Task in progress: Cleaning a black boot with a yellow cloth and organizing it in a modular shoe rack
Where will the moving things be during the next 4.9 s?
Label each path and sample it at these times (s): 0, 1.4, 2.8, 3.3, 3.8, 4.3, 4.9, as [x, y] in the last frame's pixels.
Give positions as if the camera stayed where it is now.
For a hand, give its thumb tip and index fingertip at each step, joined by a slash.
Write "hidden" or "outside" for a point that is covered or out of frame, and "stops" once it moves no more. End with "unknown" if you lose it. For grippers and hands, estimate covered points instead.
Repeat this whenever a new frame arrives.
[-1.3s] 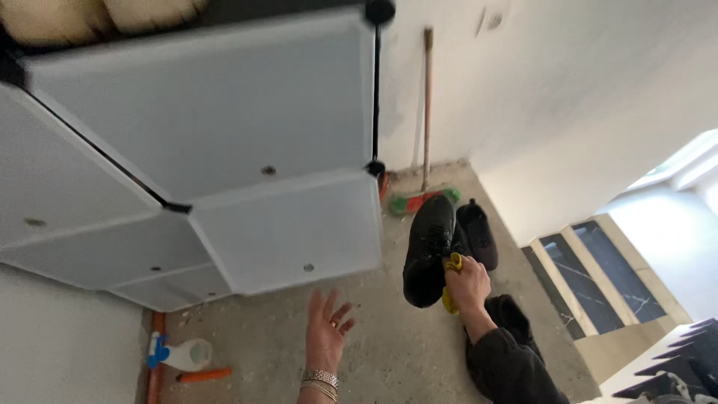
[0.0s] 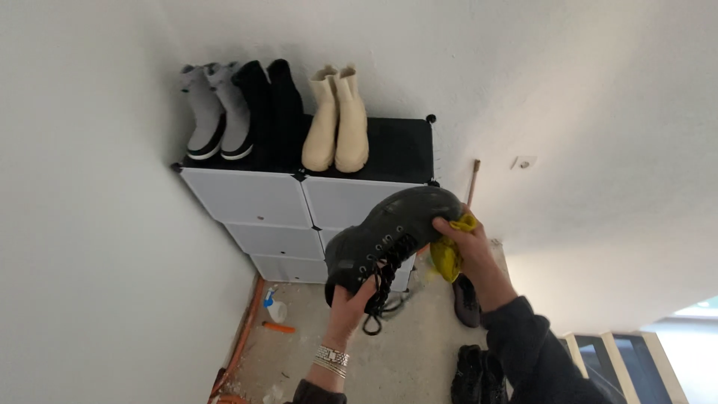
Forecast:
black lace-up boot: [387, 238] [419, 222] [346, 242] [381, 246] [354, 252] [354, 253] [352, 245]
yellow cloth: [449, 249] [475, 245] [399, 259] [338, 260] [399, 243] [396, 245] [366, 211]
left hand: [373, 280]/[365, 262] [384, 261]/[404, 240] [359, 253]/[360, 235] [374, 264]/[366, 241] [376, 261]/[354, 239] [366, 263]/[352, 239] [350, 256]/[343, 234]
right hand: [435, 221]/[439, 206] [498, 208]/[494, 192] [383, 262]/[391, 236] [334, 258]/[331, 234] [390, 235]/[398, 222] [384, 239]/[399, 226] [355, 214]/[372, 193]

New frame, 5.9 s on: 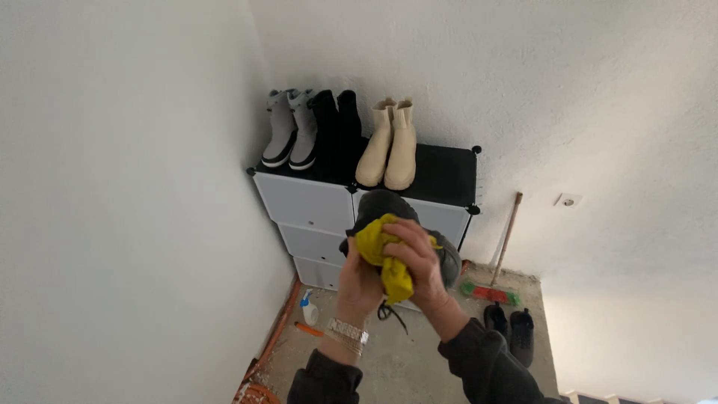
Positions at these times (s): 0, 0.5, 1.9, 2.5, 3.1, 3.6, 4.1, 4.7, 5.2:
black lace-up boot: [398, 230] [400, 231] [411, 242] [380, 237] [364, 225] [350, 220] [347, 219] [360, 217] [370, 211]
yellow cloth: [384, 254] [367, 269] [360, 239] [416, 264] [426, 238] [428, 231] [411, 234] [441, 217] [442, 192]
left hand: [353, 240]/[377, 233] [342, 238]/[377, 231] [344, 234]/[382, 226] [343, 238]/[381, 224] [324, 233]/[345, 216] [297, 237]/[319, 211] [297, 232]/[317, 205] [364, 227]/[347, 215] [367, 236]/[341, 267]
right hand: [382, 264]/[386, 248] [362, 275]/[358, 262] [347, 236]/[347, 226] [407, 263]/[413, 256] [422, 235]/[425, 224] [421, 237]/[428, 226] [405, 242]/[413, 230] [426, 214]/[447, 207] [428, 185]/[443, 180]

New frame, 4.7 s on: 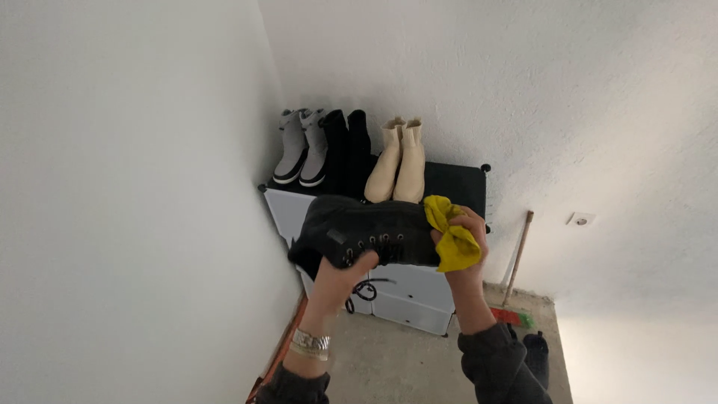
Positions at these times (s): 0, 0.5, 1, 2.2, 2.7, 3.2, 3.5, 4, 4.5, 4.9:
black lace-up boot: [370, 232] [380, 227] [368, 227] [376, 237] [386, 230] [382, 228] [378, 230] [402, 259] [419, 243] [431, 237]
yellow cloth: [451, 233] [452, 209] [392, 239] [418, 225] [421, 221] [421, 224] [445, 203] [424, 226] [490, 214] [490, 181]
left hand: [374, 243]/[357, 230] [377, 251]/[351, 282] [372, 247]/[370, 278] [361, 248]/[357, 271] [369, 247]/[359, 277] [371, 251]/[359, 282] [384, 263]/[392, 265] [374, 252]/[386, 255] [392, 239]/[397, 239] [425, 279]/[404, 263]
right hand: [436, 231]/[457, 224] [438, 202]/[453, 197] [379, 243]/[374, 228] [409, 235]/[418, 226] [426, 224]/[422, 217] [416, 230]/[422, 221] [444, 205]/[444, 186] [436, 227]/[428, 204] [468, 218]/[493, 198] [485, 181]/[493, 171]

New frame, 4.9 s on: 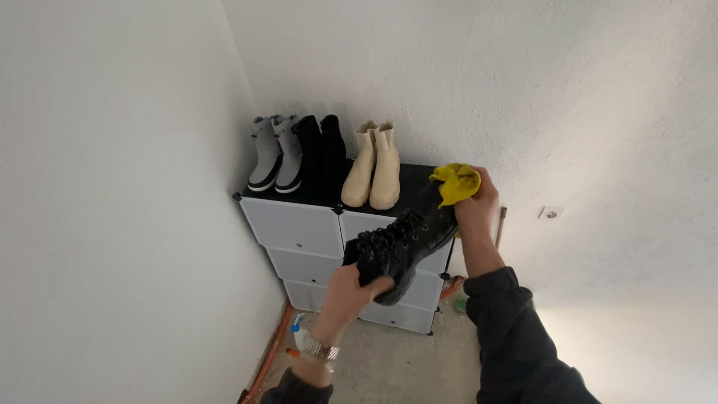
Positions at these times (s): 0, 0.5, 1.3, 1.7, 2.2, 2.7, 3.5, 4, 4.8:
black lace-up boot: [402, 240] [381, 275] [383, 269] [375, 277] [374, 277] [376, 270] [370, 248] [366, 231] [367, 249]
yellow cloth: [455, 183] [411, 253] [420, 211] [392, 236] [402, 237] [404, 250] [400, 197] [391, 210] [370, 244]
left hand: [396, 281]/[377, 266] [376, 263]/[360, 287] [378, 276]/[354, 297] [372, 274]/[352, 291] [365, 265]/[348, 285] [365, 258]/[338, 281] [354, 243]/[349, 269] [350, 238]/[348, 258] [320, 227]/[336, 259]
right hand: [451, 183]/[458, 173] [406, 255]/[406, 240] [422, 215]/[422, 202] [394, 238]/[390, 224] [400, 240]/[397, 229] [403, 254]/[403, 244] [404, 204]/[406, 188] [391, 214]/[395, 203] [363, 252]/[356, 224]

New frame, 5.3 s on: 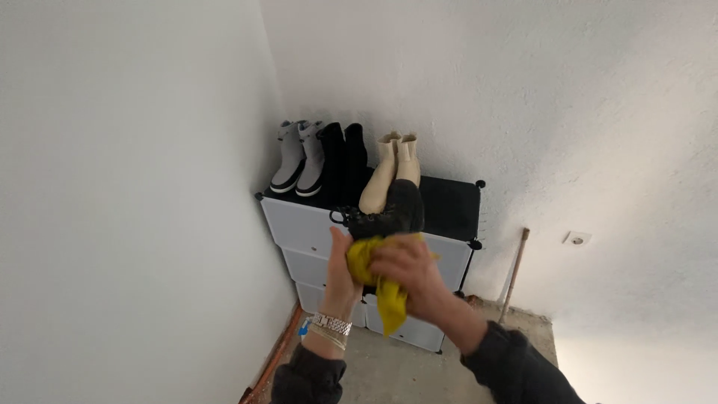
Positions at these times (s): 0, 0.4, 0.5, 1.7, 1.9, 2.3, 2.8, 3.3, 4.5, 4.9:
black lace-up boot: [387, 228] [391, 224] [385, 228] [370, 226] [375, 233] [386, 264] [365, 245] [367, 249] [380, 248] [378, 240]
yellow cloth: [379, 276] [382, 272] [392, 288] [405, 269] [413, 265] [419, 255] [401, 227] [395, 265] [398, 270] [402, 268]
left hand: [333, 226]/[378, 228] [330, 231]/[377, 223] [360, 228]/[374, 217] [347, 213]/[347, 216] [369, 205]/[364, 209] [384, 231]/[386, 232] [406, 272]/[405, 266] [399, 264]/[399, 254] [371, 245]/[372, 243] [356, 237]/[360, 232]
right hand: [378, 275]/[372, 256] [384, 281]/[370, 265] [385, 300]/[378, 289] [407, 286]/[404, 265] [404, 283]/[417, 252] [412, 262]/[417, 244] [398, 235]/[401, 221] [393, 270]/[400, 249] [395, 278]/[398, 262] [394, 275]/[403, 260]

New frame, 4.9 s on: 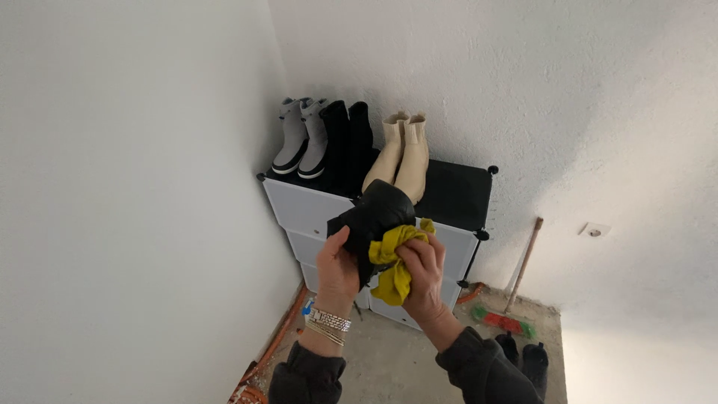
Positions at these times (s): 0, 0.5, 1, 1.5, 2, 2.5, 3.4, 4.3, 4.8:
black lace-up boot: [372, 228] [368, 241] [345, 233] [324, 222] [309, 251] [352, 275] [389, 292] [364, 338] [362, 345]
yellow cloth: [395, 259] [401, 233] [389, 225] [378, 253] [347, 245] [360, 315] [397, 323] [431, 317] [424, 317]
translucent white shoe rack door: [449, 292] [449, 292] [449, 292] [449, 292] [449, 292] [449, 292] [449, 292] [397, 289] [396, 295]
left hand: [348, 224]/[354, 219] [379, 241]/[381, 229] [373, 256]/[375, 247] [342, 241]/[346, 246] [329, 260]/[316, 276] [355, 273]/[338, 281] [363, 328]/[362, 329] [344, 355]/[343, 359] [344, 363]/[343, 370]
right hand: [387, 266]/[397, 250] [391, 238]/[397, 225] [383, 227]/[385, 217] [381, 251]/[384, 248] [341, 240]/[351, 237] [349, 310]/[391, 274] [394, 297]/[395, 295] [409, 314]/[407, 298] [407, 317]/[407, 307]

